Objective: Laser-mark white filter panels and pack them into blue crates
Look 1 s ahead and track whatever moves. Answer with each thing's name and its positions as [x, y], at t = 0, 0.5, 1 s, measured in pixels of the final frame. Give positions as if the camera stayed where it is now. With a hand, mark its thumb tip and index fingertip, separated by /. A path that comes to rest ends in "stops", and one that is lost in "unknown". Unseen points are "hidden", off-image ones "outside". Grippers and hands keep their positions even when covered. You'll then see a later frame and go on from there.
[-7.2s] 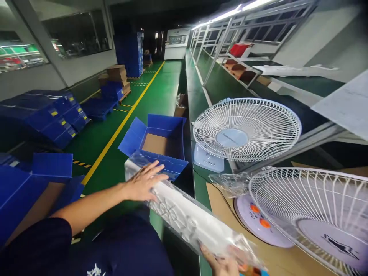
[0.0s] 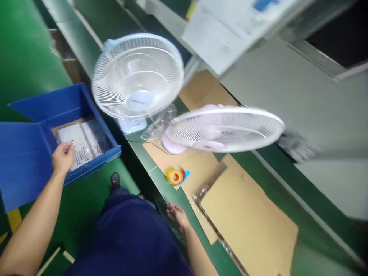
left hand: [75, 146]/[74, 143] [148, 210]/[148, 206] [192, 203]/[189, 200]
right hand: [168, 204]/[170, 206] [213, 212]/[210, 211] [195, 231]/[194, 231]

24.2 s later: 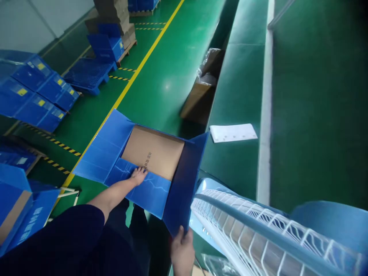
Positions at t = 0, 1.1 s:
blue corrugated plastic crate: [151, 169] [140, 167]
left hand: [145, 178]/[149, 172] [135, 154]/[139, 147]
right hand: [182, 227]/[185, 227] [143, 206]/[148, 197]

